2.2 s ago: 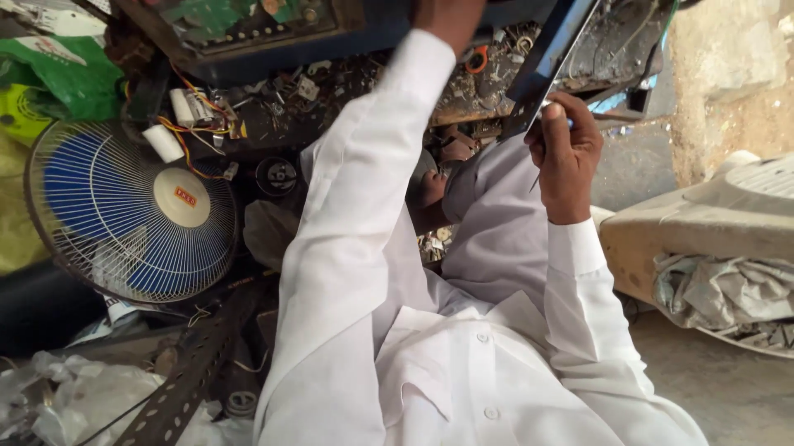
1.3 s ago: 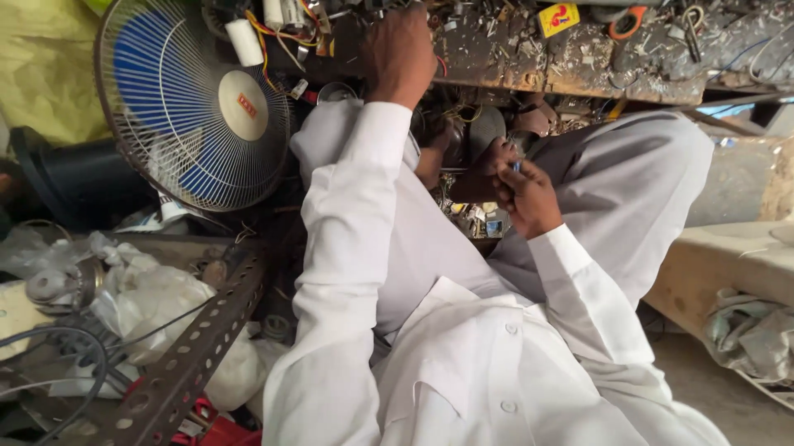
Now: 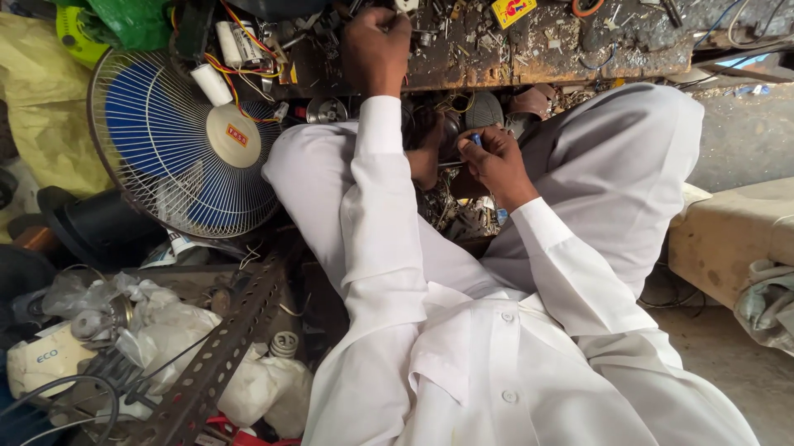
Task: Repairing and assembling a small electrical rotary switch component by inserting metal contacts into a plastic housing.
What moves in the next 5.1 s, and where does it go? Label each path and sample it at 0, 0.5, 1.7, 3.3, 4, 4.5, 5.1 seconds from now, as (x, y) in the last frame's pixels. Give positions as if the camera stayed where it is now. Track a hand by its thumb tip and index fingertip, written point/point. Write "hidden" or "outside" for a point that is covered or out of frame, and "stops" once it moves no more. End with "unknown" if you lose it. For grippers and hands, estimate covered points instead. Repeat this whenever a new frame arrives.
blue-handled screwdriver: (473, 142) (501, 168) (519, 166) (529, 167) (535, 165) (540, 164) (544, 160)
white plastic housing with two lugs: (404, 5) (494, 104) (492, 156) (516, 128) (527, 125) (536, 126) (532, 121)
left hand: (401, 16)/(394, 19) (463, 126)/(461, 114) (397, 94)/(396, 79) unknown
right hand: (462, 143)/(461, 144) (520, 136)/(482, 109) (480, 164)/(478, 137) (544, 122)/(515, 99) (531, 130)/(508, 102) (536, 132)/(514, 102) (536, 126)/(519, 102)

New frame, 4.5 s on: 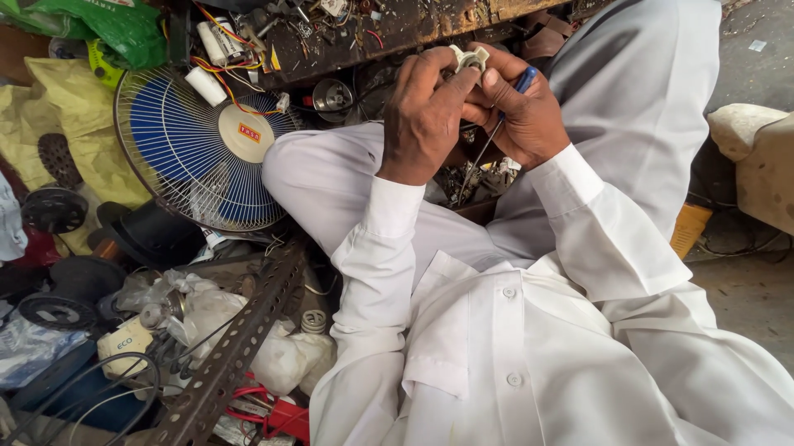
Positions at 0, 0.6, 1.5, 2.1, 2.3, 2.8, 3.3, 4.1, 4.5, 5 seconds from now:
blue-handled screwdriver: (509, 104) (510, 98) (505, 104) (508, 97) (509, 92) (507, 94) (517, 42) hidden hidden hidden
white plastic housing with two lugs: (470, 61) (461, 59) (435, 84) (434, 101) (435, 92) (447, 71) (449, 48) (419, 24) (419, 24) (436, 17)
dark round knob with metal shaft: hidden hidden hidden hidden hidden (287, 37) (395, 98) (388, 86) (387, 84) (390, 79)
left hand: (465, 83)/(470, 65) (464, 82)/(453, 75) (456, 84)/(456, 86) (415, 74)/(411, 70) unknown
right hand: (494, 71)/(470, 47) (491, 64)/(474, 44) (469, 77)/(469, 53) (470, 85)/(471, 72) (473, 82)/(478, 67) (479, 66)/(471, 50) (472, 41)/(480, 27) outside outside (457, 34)/outside

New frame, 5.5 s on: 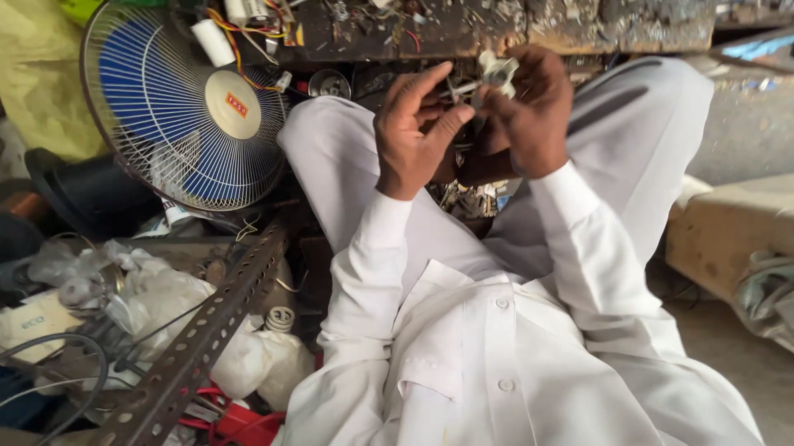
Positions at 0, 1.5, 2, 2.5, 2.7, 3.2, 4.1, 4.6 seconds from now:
white plastic housing with two lugs: (496, 73) (514, 75) (511, 97) (522, 107) (522, 104) (499, 96) (517, 95) (517, 101)
dark round knob with metal shaft: (449, 92) (486, 81) (483, 98) (489, 107) (486, 104) (472, 96) (488, 100) (483, 106)
left hand: (465, 109)/(446, 64) (495, 103)/(482, 57) (496, 126)/(484, 74) (509, 138)/(499, 67) (512, 132)/(504, 70) (482, 119)/(478, 72) (515, 144)/(492, 50) (511, 139)/(496, 49)
right hand: (487, 86)/(511, 51) (515, 94)/(511, 64) (513, 104)/(506, 85) (515, 103)/(505, 93) (513, 102)/(501, 93) (501, 103)/(498, 94) (521, 94)/(512, 94) (514, 96)/(506, 101)

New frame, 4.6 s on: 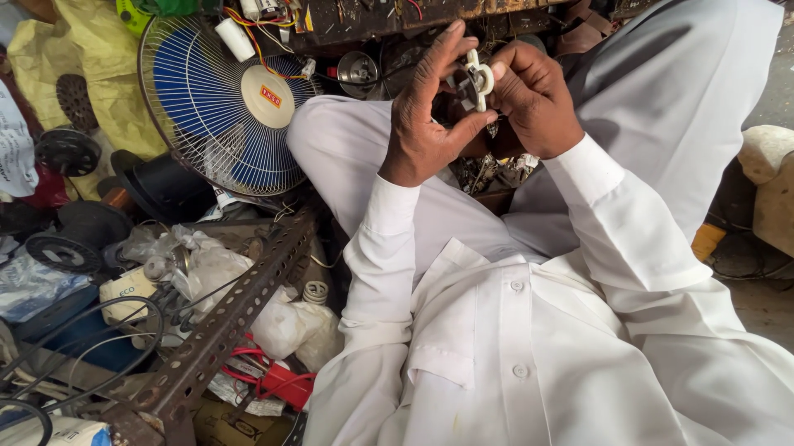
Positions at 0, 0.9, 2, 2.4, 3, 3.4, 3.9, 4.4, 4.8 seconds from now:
white plastic housing with two lugs: (480, 79) (479, 78) (480, 84) (470, 86) (476, 92) (471, 104) (398, 117) (469, 165) (463, 197)
dark round knob with metal shaft: (466, 85) (467, 80) (474, 89) (454, 84) (463, 93) (459, 103) (388, 107) (457, 146) (451, 180)
left hand: (496, 117)/(453, 28) (490, 118)/(460, 38) (495, 129)/(468, 47) (482, 126)/(457, 60) (489, 130)/(446, 45) (484, 145)/(445, 63) (387, 145)/(395, 79) (463, 204)/(442, 126) (439, 248)/(466, 142)
right hand: (496, 70)/(490, 76) (490, 73)/(481, 78) (496, 83)/(480, 81) (486, 90)/(479, 88) (488, 89)/(477, 94) (488, 92)/(478, 90) (470, 91)/(465, 83) (495, 162)/(479, 128) (478, 203)/(500, 159)

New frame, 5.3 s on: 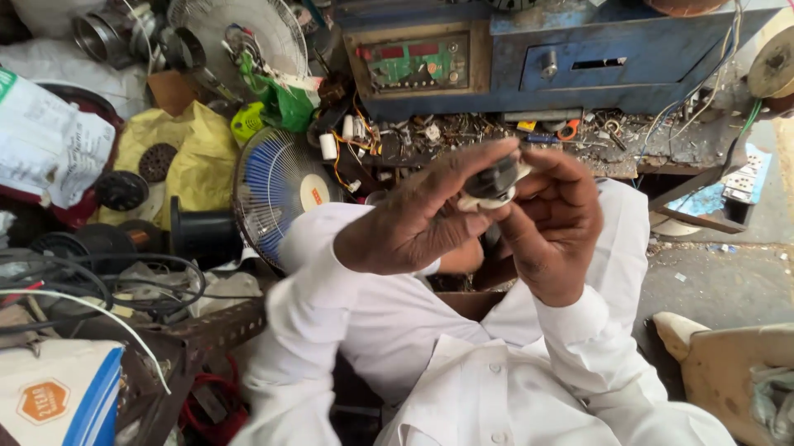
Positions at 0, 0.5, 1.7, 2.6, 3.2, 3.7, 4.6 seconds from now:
white plastic housing with two lugs: (496, 196) (504, 142) (505, 146) (550, 182) (576, 178) (583, 167) (565, 160)
dark round knob with metal shaft: (493, 177) (491, 125) (481, 148) (525, 184) (552, 171) (557, 161) hidden
left hand: (482, 215)/(494, 145) (468, 156)/(479, 113) (487, 203)/(463, 128) (540, 224)/(516, 118) (549, 206)/(561, 193) (556, 205)/(572, 192) (560, 196)/(577, 192)
right hand: (503, 207)/(537, 156) (505, 160)/(538, 127) (524, 160)/(541, 145) (577, 192)/(582, 180) (598, 189)/(601, 181) (605, 177)/(606, 176) (583, 173)/(590, 178)

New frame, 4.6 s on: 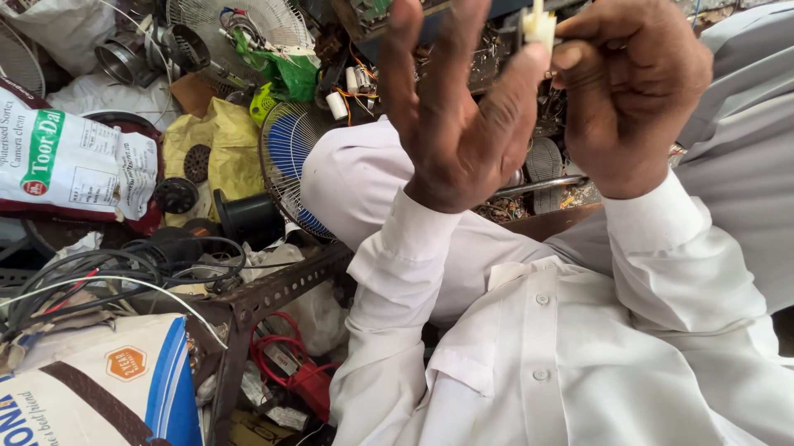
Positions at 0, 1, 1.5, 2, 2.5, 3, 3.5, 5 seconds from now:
white plastic housing with two lugs: (538, 27) outside outside outside outside outside outside (637, 4)
dark round knob with metal shaft: hidden (550, 2) hidden hidden hidden hidden outside hidden
left hand: (536, 67)/(546, 50) (559, 47)/(557, 19) outside outside outside outside outside (629, 80)/(658, 12)
right hand: (560, 35)/(572, 40) (594, 19)/(605, 16) outside outside outside (670, 1)/(675, 4) (683, 1)/(682, 3) (665, 5)/(676, 0)

